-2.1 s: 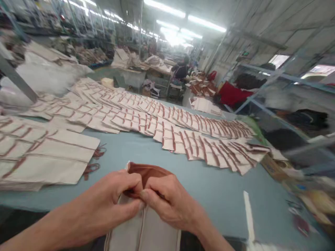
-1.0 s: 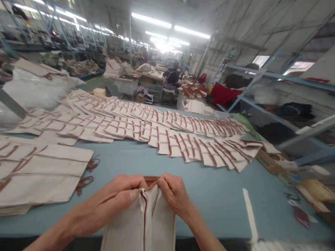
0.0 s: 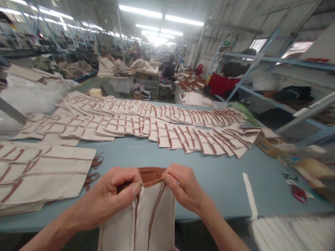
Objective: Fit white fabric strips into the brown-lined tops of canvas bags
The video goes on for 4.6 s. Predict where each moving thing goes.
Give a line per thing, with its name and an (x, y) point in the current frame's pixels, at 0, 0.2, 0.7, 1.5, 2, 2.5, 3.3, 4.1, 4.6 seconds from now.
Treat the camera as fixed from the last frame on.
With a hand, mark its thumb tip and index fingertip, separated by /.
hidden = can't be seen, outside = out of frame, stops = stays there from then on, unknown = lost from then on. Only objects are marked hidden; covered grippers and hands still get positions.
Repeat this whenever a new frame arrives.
cream canvas bag with brown lining: (140, 216) (135, 219) (129, 221) (131, 218) (122, 219) (120, 220) (130, 221) stops
left hand: (138, 183)/(125, 199) (138, 183)/(119, 197) (139, 180)/(120, 193) (136, 182)/(129, 197) (123, 185)/(122, 198) (114, 184)/(123, 194) (122, 185)/(128, 197) (108, 202)/(129, 200) (109, 196)/(131, 203)
right hand: (164, 174)/(165, 187) (145, 191)/(152, 193) (136, 192)/(147, 193) (136, 194)/(141, 195) (132, 194)/(135, 199) (132, 190)/(136, 198) (138, 190)/(143, 196) (130, 199)/(136, 203) (135, 197)/(134, 202)

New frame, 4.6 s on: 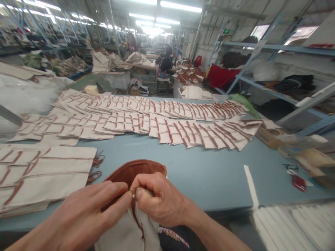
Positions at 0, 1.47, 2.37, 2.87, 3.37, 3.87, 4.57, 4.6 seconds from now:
cream canvas bag with brown lining: (132, 222) (130, 214) (130, 209) (124, 210) (124, 194) (131, 192) stops
right hand: (137, 197)/(136, 203) (133, 196)/(147, 202) (142, 182)/(141, 198) (128, 187)/(147, 195) (150, 178)/(161, 189) (151, 164)/(160, 175) (153, 162)/(162, 175) (154, 162)/(163, 175)

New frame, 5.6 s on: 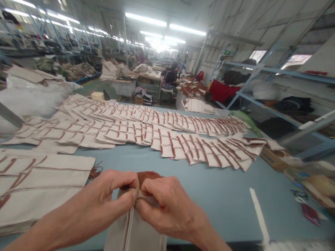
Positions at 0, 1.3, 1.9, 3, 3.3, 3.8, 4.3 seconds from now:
cream canvas bag with brown lining: (135, 224) (124, 249) (123, 247) (142, 221) (140, 230) (130, 248) outside
left hand: (136, 190)/(127, 206) (125, 210)/(115, 228) (118, 214)/(115, 227) (119, 203)/(143, 211) unknown
right hand: (141, 202)/(155, 205) (135, 228)/(146, 226) (131, 230)/(146, 223) (141, 187)/(158, 206) (138, 203)/(157, 214) (132, 215)/(153, 230) (159, 227)/(152, 249)

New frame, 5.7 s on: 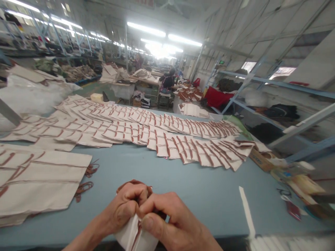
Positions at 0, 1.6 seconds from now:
cream canvas bag with brown lining: (136, 227) (128, 218)
right hand: (135, 224)/(146, 236) (133, 203)/(136, 214)

